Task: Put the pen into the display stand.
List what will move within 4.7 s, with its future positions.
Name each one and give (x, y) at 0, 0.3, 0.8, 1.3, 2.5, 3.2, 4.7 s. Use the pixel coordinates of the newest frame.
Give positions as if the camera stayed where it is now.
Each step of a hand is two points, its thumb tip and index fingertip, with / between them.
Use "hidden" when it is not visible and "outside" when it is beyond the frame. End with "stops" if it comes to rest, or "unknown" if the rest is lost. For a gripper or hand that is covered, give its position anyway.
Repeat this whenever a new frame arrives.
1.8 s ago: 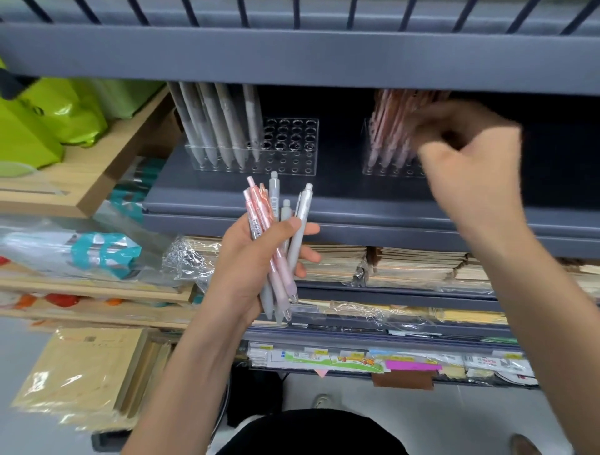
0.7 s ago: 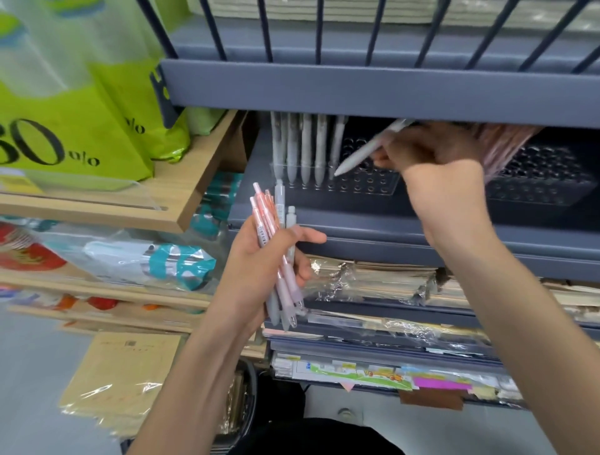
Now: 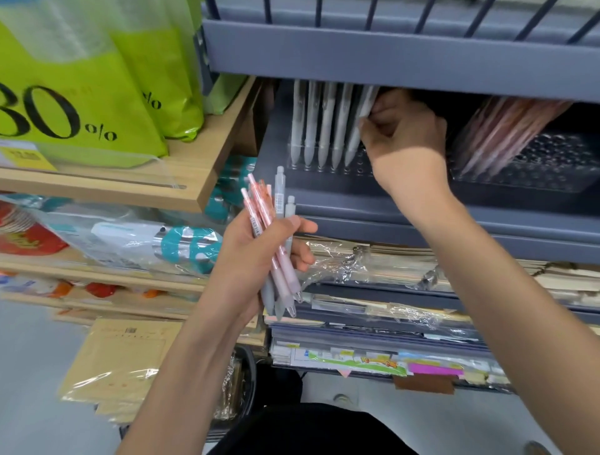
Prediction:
bunch of pink and grey pens: (276, 246) (264, 246) (293, 242) (338, 239) (292, 258) (320, 261) (288, 268)
grey pen: (289, 230) (278, 228) (307, 226) (388, 190) hidden (383, 111) hidden
grey pen: (279, 199) (268, 198) (297, 198) (346, 200) (307, 223) (338, 234) (373, 114)
left hand: (294, 218)/(296, 221) (283, 219)/(285, 220) (305, 221)/(311, 206) (356, 219)/(366, 220) (318, 228)/(312, 233) (347, 233)/(345, 220) (304, 230)/(293, 238)
right hand: (362, 116)/(365, 114) (361, 119)/(364, 118) (328, 175)/(333, 184) (416, 138)/(416, 135) (386, 98)/(389, 103) (341, 208)/(343, 216) (387, 94)/(389, 89)

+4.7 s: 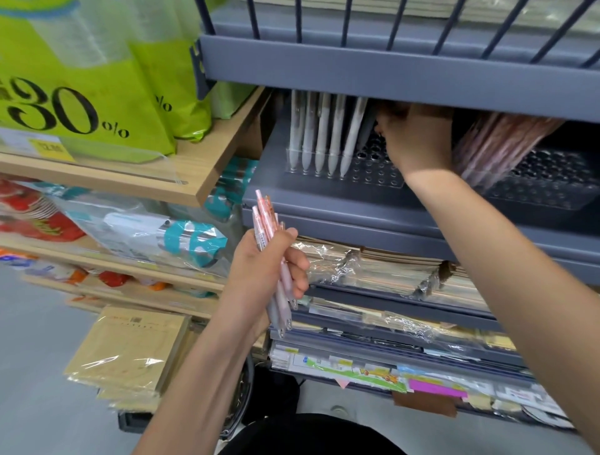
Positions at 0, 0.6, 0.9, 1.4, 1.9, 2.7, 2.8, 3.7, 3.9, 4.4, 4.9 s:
bunch of pink and grey pens: (276, 265) (297, 275) (332, 274) (413, 274) (435, 273) (429, 270) (422, 270) (346, 272) (351, 272) (431, 262) (463, 251)
pink pen: hidden (309, 240) (349, 245) (489, 209) outside (522, 159) stops
pink pen: hidden hidden hidden (441, 246) (461, 251) (457, 250) (448, 250) (409, 220) (411, 222) outside (583, 138)
pink pen: hidden hidden hidden hidden (434, 238) (430, 253) (422, 253) (359, 240) (364, 240) (438, 248) (471, 240)
grey pen: hidden (288, 263) (322, 264) (406, 261) (425, 261) (420, 260) (412, 260) (345, 261) (351, 261) (427, 250) (459, 244)
left hand: (293, 229)/(282, 236) (337, 251)/(311, 261) (361, 232)/(359, 240) (441, 231)/(437, 249) (453, 233)/(453, 239) (450, 230)/(454, 234) (438, 233)/(444, 237) (375, 242)/(374, 251) (380, 243)/(378, 253) (450, 226)/(449, 243) (475, 217)/(488, 222)
right hand: (383, 105)/(387, 101) (307, 201)/(314, 206) (353, 203)/(360, 212) (502, 199)/(500, 197) outside (542, 132)/(538, 147) (539, 138)/(537, 154) (447, 172)/(444, 174) (418, 204)/(418, 205) outside outside/(578, 132)

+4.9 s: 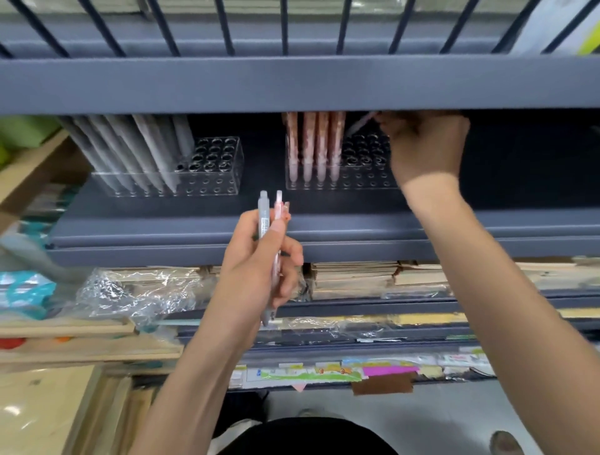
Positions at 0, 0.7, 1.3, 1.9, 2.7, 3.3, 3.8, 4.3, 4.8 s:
pink pen: (367, 119) (347, 131) (352, 132) hidden hidden hidden hidden hidden hidden
pink pen: (277, 242) (272, 233) (343, 194) (368, 130) (351, 134) hidden hidden hidden hidden
grey pen: (264, 249) (257, 242) (300, 230) (279, 234) (224, 224) (175, 210) (177, 132) (177, 140) (175, 140)
left hand: (278, 217)/(289, 220) (272, 220)/(276, 226) (311, 230)/(322, 240) (277, 225)/(294, 227) (222, 234)/(225, 211) (169, 237)/(164, 217) (163, 244)/(154, 217) (155, 246)/(152, 214) (152, 250)/(151, 215)
right hand: (394, 118)/(367, 114) (363, 108)/(370, 101) (362, 171)/(359, 166) (397, 122)/(386, 122) (357, 119)/(357, 138) (171, 207)/(173, 209) (202, 120)/(197, 132) (155, 95)/(186, 106) (163, 97)/(178, 108)

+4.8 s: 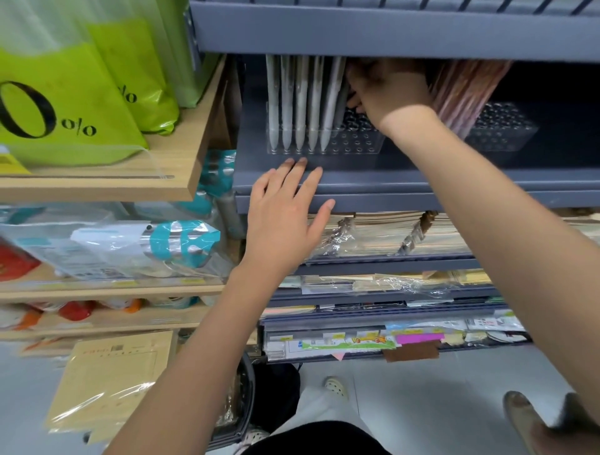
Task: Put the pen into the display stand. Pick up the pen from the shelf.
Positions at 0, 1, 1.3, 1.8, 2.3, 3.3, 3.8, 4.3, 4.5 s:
left hand: (326, 197)/(312, 170) (346, 397)/(355, 402) (394, 444)/(397, 453) (511, 338)/(513, 343) outside unknown
right hand: (351, 61)/(349, 73) (502, 399)/(495, 398) outside outside outside outside outside outside outside

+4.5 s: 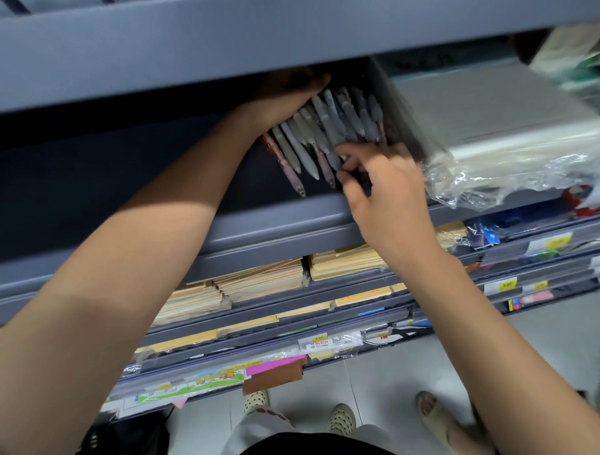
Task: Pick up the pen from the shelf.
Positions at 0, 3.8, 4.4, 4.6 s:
bunch of pink and grey pens: (296, 141) (245, 141) (186, 230) (151, 313)
white pen: hidden (325, 116) (299, 153) (266, 194)
pink pen: hidden hidden (219, 186) (170, 267)
left hand: (328, 74)/(320, 91) (280, 130)/(275, 147) (227, 208)/(229, 220) (179, 284)/(179, 277)
right hand: (348, 178)/(338, 151) (327, 127)/(355, 136) (313, 189)/(328, 209) (272, 243)/(268, 258)

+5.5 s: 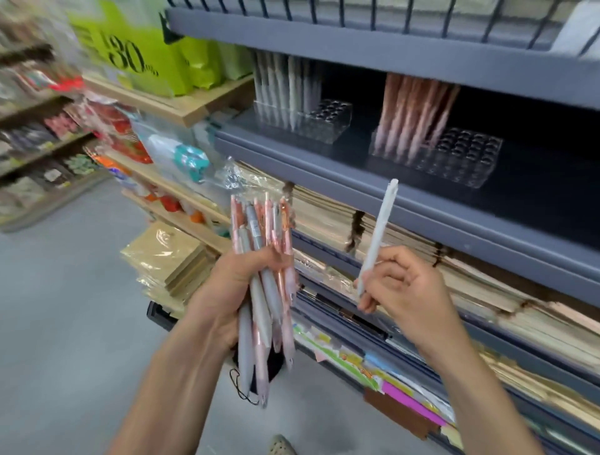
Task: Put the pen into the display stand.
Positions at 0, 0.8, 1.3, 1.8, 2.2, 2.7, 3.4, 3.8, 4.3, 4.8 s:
bunch of pink and grey pens: (262, 286) (217, 171) (212, 167) (201, 167) (198, 168) (197, 173) (212, 177) (243, 193) (268, 186) (281, 191)
white pen: (377, 239) (330, 101) (317, 88) (309, 89) (314, 93) (311, 94) (302, 95) stops
pink pen: (288, 249) (227, 139) (221, 136) (206, 139) (203, 142) (203, 146) (222, 150) (279, 158) (459, 121) (438, 119)
left hand: (293, 269)/(292, 257) (243, 167)/(239, 158) (235, 161)/(234, 157) (216, 156)/(229, 156) (215, 163)/(224, 158) (212, 163)/(227, 161) (230, 170)/(241, 165) (265, 181)/(273, 181) (293, 171)/(298, 167) (307, 172)/(308, 172)
right hand: (357, 279)/(360, 269) (316, 119)/(312, 115) (312, 94)/(320, 103) (305, 96)/(316, 106) (309, 91)/(329, 95) (310, 104)/(321, 108) (243, 138)/(249, 151) (302, 150)/(298, 157) (484, 129)/(492, 118) (462, 96)/(465, 106)

